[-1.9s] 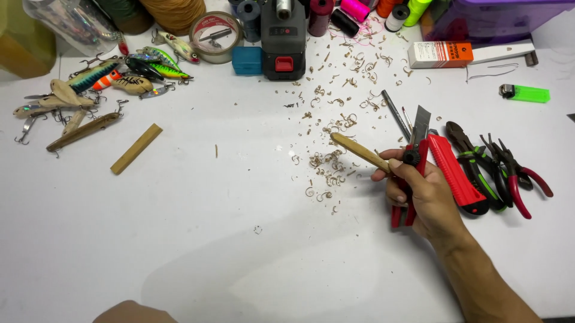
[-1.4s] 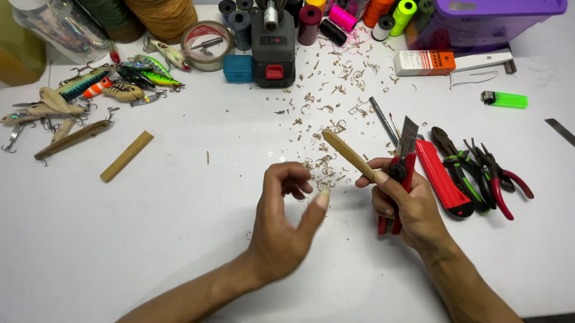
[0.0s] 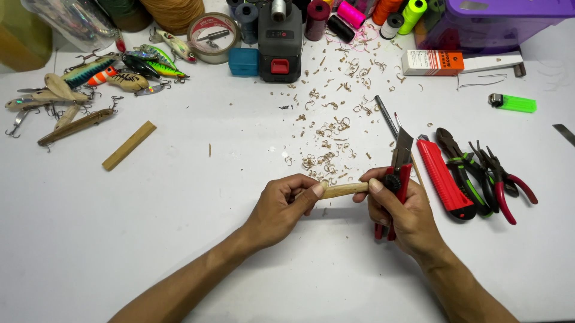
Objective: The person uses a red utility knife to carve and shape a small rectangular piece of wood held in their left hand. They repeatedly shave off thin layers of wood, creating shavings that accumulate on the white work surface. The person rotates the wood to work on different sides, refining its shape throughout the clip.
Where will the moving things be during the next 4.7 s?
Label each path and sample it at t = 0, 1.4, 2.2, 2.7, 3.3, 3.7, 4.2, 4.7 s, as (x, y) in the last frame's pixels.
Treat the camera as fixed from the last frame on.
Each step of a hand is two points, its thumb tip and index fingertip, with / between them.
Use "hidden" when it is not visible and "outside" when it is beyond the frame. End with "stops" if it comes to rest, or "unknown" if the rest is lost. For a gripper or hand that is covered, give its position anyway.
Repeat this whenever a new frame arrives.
carved wooden stick: (341, 190) (313, 185) (309, 178) (311, 188) (302, 183) (305, 185) (306, 187) (310, 185)
red utility knife with extended blade: (395, 184) (365, 184) (349, 199) (348, 204) (338, 204) (342, 204) stops
left hand: (322, 188)/(325, 195) (310, 188)/(316, 178) (320, 216)/(318, 172) (332, 226)/(326, 187) (330, 216)/(317, 179) (332, 218)/(321, 184) (333, 221)/(320, 189) (330, 219)/(320, 193)
right hand: (373, 184)/(363, 177) (350, 189)/(357, 168) (329, 205)/(342, 182) (329, 209)/(332, 187) (328, 211)/(328, 187) (327, 212)/(333, 190) (324, 218)/(332, 194) (327, 212)/(333, 193)

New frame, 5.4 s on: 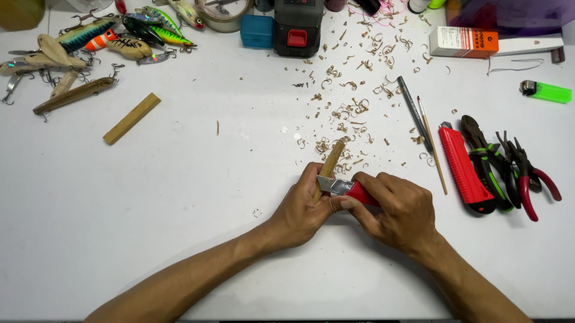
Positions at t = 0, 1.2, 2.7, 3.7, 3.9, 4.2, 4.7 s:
red utility knife with extended blade: (361, 193) (361, 192) (361, 191) (378, 174) (383, 175) (360, 191) (360, 192)
left hand: (344, 201)/(332, 181) (338, 198)/(329, 182) (359, 208)/(338, 183) (357, 195)/(330, 193) (361, 205)/(328, 187) (369, 206)/(339, 181) (357, 211)/(340, 188)
right hand: (345, 196)/(354, 180) (344, 195)/(356, 178) (343, 202)/(358, 178) (358, 175)/(375, 160) (364, 177)/(377, 161) (341, 203)/(354, 177) (344, 201)/(356, 181)

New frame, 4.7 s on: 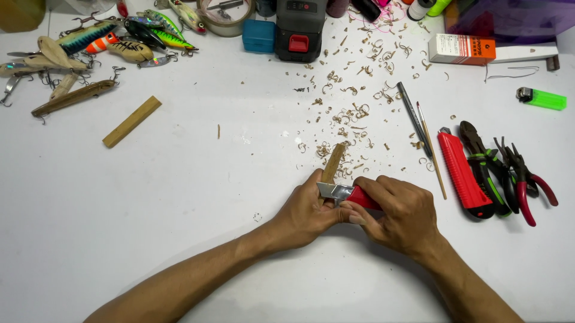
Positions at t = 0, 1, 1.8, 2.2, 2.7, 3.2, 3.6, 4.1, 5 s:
red utility knife with extended blade: (362, 197) (388, 178) (365, 191) (382, 178) (362, 194) (364, 193) (369, 188) (373, 187) (366, 195)
left hand: (359, 216)/(342, 193) (363, 211)/(333, 197) (354, 203)/(335, 193) (355, 196)/(329, 199) (365, 213)/(344, 188) (354, 207)/(333, 196) (356, 199)/(326, 203) (338, 190)/(338, 193) (351, 210)/(340, 195)
right hand: (346, 205)/(357, 186) (368, 180)/(383, 164) (349, 198)/(360, 180) (361, 178)/(378, 165) (347, 201)/(357, 183) (347, 200)/(361, 182) (352, 193)/(368, 176) (353, 190)/(366, 175) (353, 201)/(362, 184)

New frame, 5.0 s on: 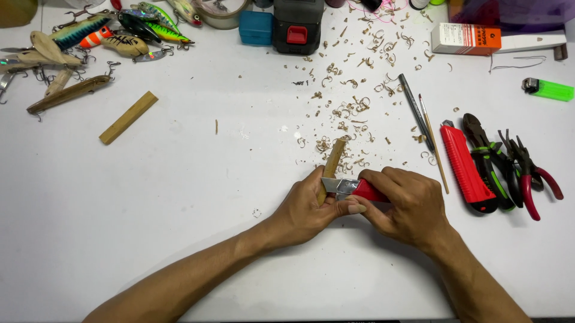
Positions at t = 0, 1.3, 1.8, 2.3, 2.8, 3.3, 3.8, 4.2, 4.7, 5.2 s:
red utility knife with extended blade: (367, 190) (376, 181) (364, 185) (371, 181) (389, 170) (370, 179) (373, 179) (367, 180) (380, 177) (365, 186)
left hand: (351, 205)/(340, 190) (364, 196)/(337, 193) (355, 197)/(331, 192) (357, 190)/(324, 202) (361, 190)/(326, 196) (353, 191)/(328, 198) (360, 208)/(329, 196) (355, 194)/(326, 198) (349, 207)/(335, 191) (334, 192)/(339, 186)
right hand: (353, 196)/(362, 178) (355, 185)/(369, 168) (345, 192)/(360, 173) (351, 184)/(369, 167) (369, 172)/(382, 158) (352, 184)/(367, 167) (353, 183)/(367, 166) (349, 182)/(364, 166) (357, 181)/(372, 164) (350, 192)/(360, 174)

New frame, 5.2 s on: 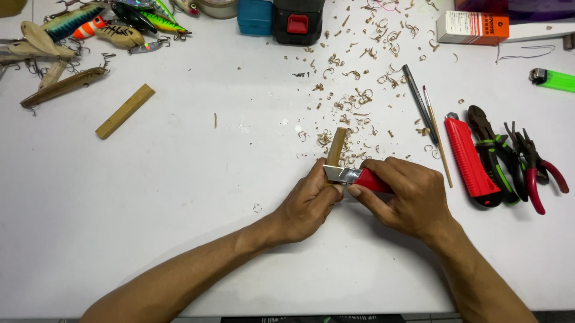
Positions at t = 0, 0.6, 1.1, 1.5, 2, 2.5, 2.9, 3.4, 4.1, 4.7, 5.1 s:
red utility knife with extended blade: (368, 180) (364, 184) (366, 183) (365, 182) (367, 177) (377, 171) (365, 180) (367, 181) (374, 175) (416, 153) (370, 177)
left hand: (336, 186)/(341, 181) (341, 199)/(337, 189) (344, 187)/(339, 185) (348, 181)/(344, 180) (345, 180)/(338, 185) (362, 171)/(336, 177) (365, 204)/(345, 179) (359, 197)/(336, 187) (359, 188)/(329, 197) (365, 187)/(325, 199) (376, 196)/(338, 175)
right hand: (353, 187)/(363, 168) (348, 191)/(358, 172) (349, 189)/(362, 173) (348, 185)/(362, 170) (350, 180)/(364, 166) (356, 172)/(372, 156) (348, 187)/(361, 168) (350, 188)/(364, 169) (357, 179)/(374, 161) (397, 150)/(414, 153) (351, 181)/(366, 165)

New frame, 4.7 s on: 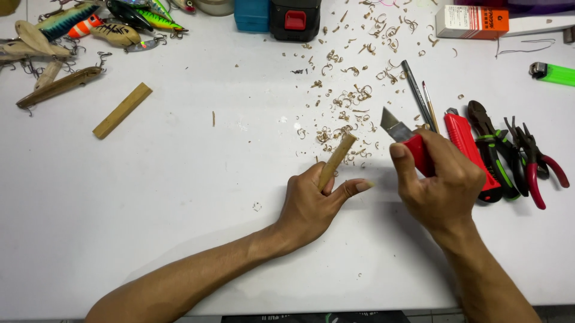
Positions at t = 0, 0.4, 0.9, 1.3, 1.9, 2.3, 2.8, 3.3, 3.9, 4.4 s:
carved wooden stick: (334, 163) (327, 155) (330, 160) (331, 160) (331, 163) (330, 159) (322, 152) (330, 163) stops
red utility knife with extended blade: (415, 149) (369, 174) (363, 180) (363, 180) (365, 179) (376, 172) (375, 171) (364, 178) (361, 177) (360, 174)
left hand: (364, 184)/(325, 196) (375, 192)/(337, 171) (360, 194)/(341, 183) (352, 191)/(336, 181) (354, 194)/(331, 188) (355, 185)/(335, 182) (331, 163)/(335, 166) (356, 194)/(346, 185) (351, 184)/(334, 184) (346, 185)/(329, 188)
right hand: (396, 146)/(413, 149) (350, 178)/(365, 161) (347, 188)/(358, 167) (347, 186)/(357, 168) (344, 184)/(360, 168) (355, 173)/(368, 157) (355, 174)/(366, 158) (346, 185)/(360, 166) (344, 182)/(357, 164) (344, 180)/(357, 163)

